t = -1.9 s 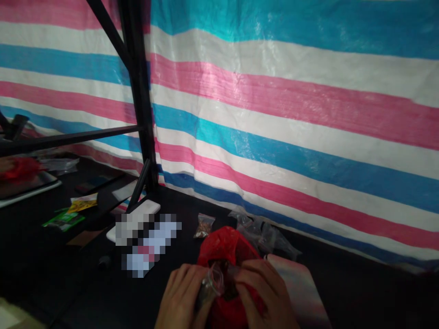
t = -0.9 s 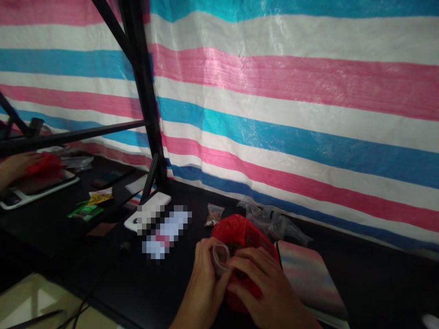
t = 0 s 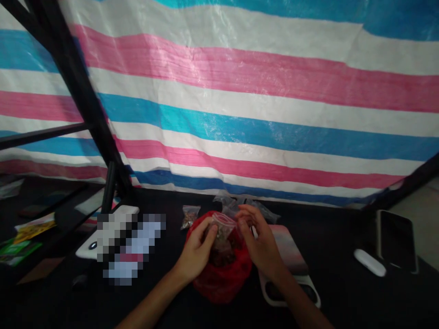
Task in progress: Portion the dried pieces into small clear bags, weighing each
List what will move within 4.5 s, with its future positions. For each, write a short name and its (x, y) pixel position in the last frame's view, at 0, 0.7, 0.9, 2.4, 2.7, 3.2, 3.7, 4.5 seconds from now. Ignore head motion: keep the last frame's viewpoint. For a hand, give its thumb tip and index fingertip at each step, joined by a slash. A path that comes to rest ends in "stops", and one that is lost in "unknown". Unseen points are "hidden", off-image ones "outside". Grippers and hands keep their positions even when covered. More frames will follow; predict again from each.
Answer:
small clear zip bag: (222, 232) (204, 233) (203, 236) (216, 239) (215, 236) (223, 242) stops
small clear scoop cup: (252, 230) (229, 241) (225, 241) hidden hidden hidden hidden hidden
left hand: (219, 223)/(224, 224) (211, 235)/(212, 230) (210, 238)/(209, 237) (213, 229)/(223, 223) (218, 241)/(222, 219) (224, 229)/(220, 231) (225, 232)/(222, 233) (222, 233)/(221, 237)
right hand: (240, 218)/(239, 209) (229, 249)/(219, 232) (234, 249)/(217, 230) (227, 234)/(223, 225) (228, 232)/(228, 221) (233, 232)/(232, 220) (229, 233)/(229, 220) (229, 232)/(229, 222)

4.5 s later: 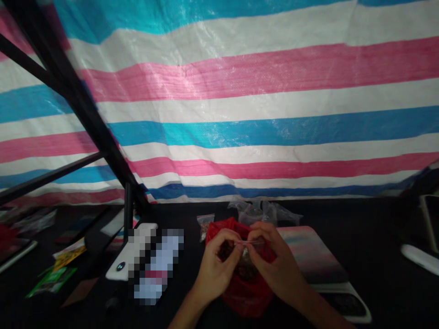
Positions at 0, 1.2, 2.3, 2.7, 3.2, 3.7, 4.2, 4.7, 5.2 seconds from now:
small clear zip bag: (245, 254) (211, 220) stops
small clear zip bag: hidden hidden hidden (241, 239) (226, 240) (224, 239) (210, 233) (213, 239) (228, 251)
small clear scoop cup: hidden hidden (248, 256) (249, 253) (250, 251) (248, 249) (244, 254) (242, 257) (239, 249)
left hand: (242, 243)/(242, 248) (198, 223)/(190, 212) (218, 244)/(228, 249) (239, 249)/(237, 224) (221, 248)/(224, 224) (221, 247)/(225, 223) (220, 227)/(219, 222) (221, 235)/(219, 225) (229, 253)/(234, 237)
right hand: (249, 242)/(247, 230) (254, 254)/(237, 246) (268, 227)/(263, 224) (254, 249)/(240, 232) (254, 262)/(246, 248) (251, 256)/(239, 239) (249, 260)/(237, 249) (242, 265)/(233, 252) (243, 252)/(232, 241)

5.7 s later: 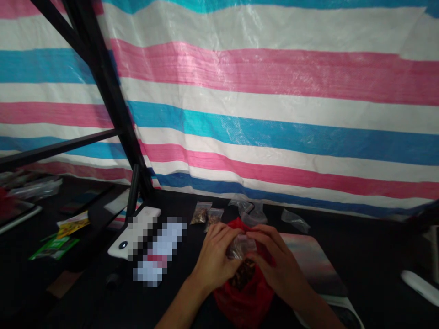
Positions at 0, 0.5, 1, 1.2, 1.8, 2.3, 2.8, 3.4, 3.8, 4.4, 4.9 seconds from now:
small clear zip bag: (235, 249) (233, 248) (231, 242) (218, 232) (216, 232) (218, 229) (231, 243) (233, 245) (206, 277) (204, 279) (205, 269)
small clear scoop cup: (247, 244) (247, 249) (260, 237) (249, 245) (242, 251) (246, 246) (253, 241) (251, 242) (245, 266) (236, 266) (237, 255)
left hand: (239, 253)/(245, 235) (240, 251)/(246, 237) (241, 239)/(240, 236) (230, 227)/(226, 227) (229, 243)/(223, 238) (237, 239)/(227, 234) (236, 241)/(237, 235) (240, 244)/(242, 238) (221, 267)/(212, 272) (226, 272)/(214, 276) (219, 256)/(216, 258)
right hand: (250, 250)/(246, 237) (251, 255)/(247, 240) (262, 244)/(254, 230) (257, 250)/(244, 239) (251, 259)/(236, 246) (251, 255)/(243, 242) (256, 248)/(250, 233) (253, 251)/(247, 234) (252, 269)/(238, 263) (244, 274)/(233, 262) (244, 262)/(235, 248)

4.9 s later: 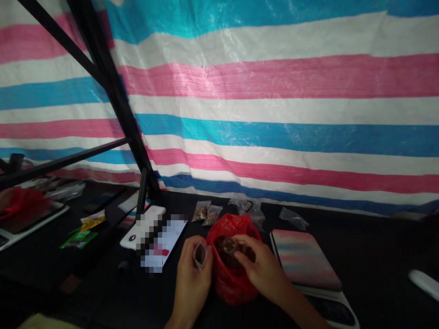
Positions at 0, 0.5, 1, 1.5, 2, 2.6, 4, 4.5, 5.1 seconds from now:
small clear zip bag: (200, 256) (215, 265) (213, 269) (208, 250) (204, 239) (217, 248) (209, 246) (221, 254) (218, 252)
small clear scoop cup: (230, 246) (221, 257) (225, 256) (239, 244) (239, 250) (232, 242) (234, 251) (234, 242) (235, 241)
left hand: (212, 245)/(210, 248) (219, 262)/(219, 256) (223, 259)/(220, 261) (218, 245)/(212, 244) (221, 236)/(214, 239) (225, 244)/(225, 243) (222, 245)/(216, 244) (230, 250)/(229, 250) (227, 248)/(227, 245)
right hand: (237, 253)/(229, 240) (230, 265)/(214, 254) (235, 258)/(220, 247) (246, 250)/(236, 240) (241, 256)/(231, 245) (235, 250)/(228, 236) (242, 255)/(233, 249) (240, 247)/(233, 237) (240, 247)/(233, 235)

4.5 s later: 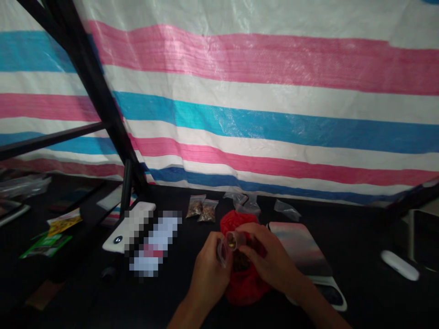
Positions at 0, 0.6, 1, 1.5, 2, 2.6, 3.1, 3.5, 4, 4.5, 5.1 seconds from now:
small clear zip bag: (222, 252) (219, 251) (213, 245) (210, 243) (210, 244) (219, 253) (217, 247) (217, 245) (232, 237) (299, 258) (303, 261)
small clear scoop cup: (235, 239) (237, 240) (238, 249) (237, 251) (233, 251) (224, 248) (238, 235) (234, 248) hidden hidden (236, 249)
left hand: (231, 248)/(230, 248) (228, 246)/(228, 243) (229, 247)/(221, 242) (225, 244)/(215, 241) (224, 237)/(217, 236) (227, 249)/(228, 243) (228, 243)/(223, 241) (219, 244)/(218, 230) (229, 251)/(223, 225) (230, 255)/(233, 235) (228, 250)/(234, 235)
right hand: (242, 244)/(235, 235) (242, 245)/(235, 233) (247, 253)/(236, 247) (249, 257)/(233, 248) (241, 258)/(229, 249) (238, 254)/(224, 246) (243, 243)/(237, 232) (235, 261)/(229, 240) (257, 234)/(253, 235) (314, 256)/(311, 256) (322, 269)/(311, 265)

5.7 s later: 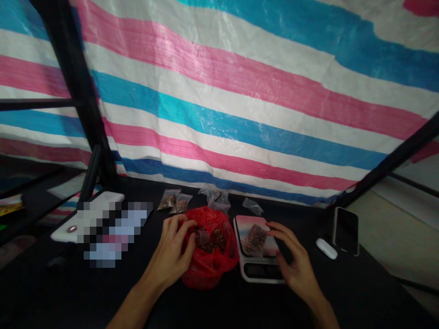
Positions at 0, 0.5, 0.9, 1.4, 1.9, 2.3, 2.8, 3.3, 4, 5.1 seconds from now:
small clear zip bag: (256, 239) (249, 238) (230, 238) (250, 231) (258, 232) (258, 232) (258, 232) (257, 231) (228, 233) (231, 229)
left hand: (192, 234)/(199, 226) (192, 232)/(199, 227) (190, 231)/(197, 226) (189, 231)/(196, 227) (188, 231)/(195, 226) (186, 230)/(193, 225) (177, 226)/(184, 222) (173, 225)/(180, 223) (171, 223)/(178, 222) (166, 225)/(173, 222)
right hand: (277, 250)/(265, 234) (254, 240)/(242, 227) (238, 242)/(225, 234) (250, 232)/(242, 221) (281, 227)/(272, 211) (279, 228)/(270, 218) (275, 229)/(266, 221) (255, 237)/(253, 218) (228, 236)/(214, 224) (230, 233)/(217, 220)

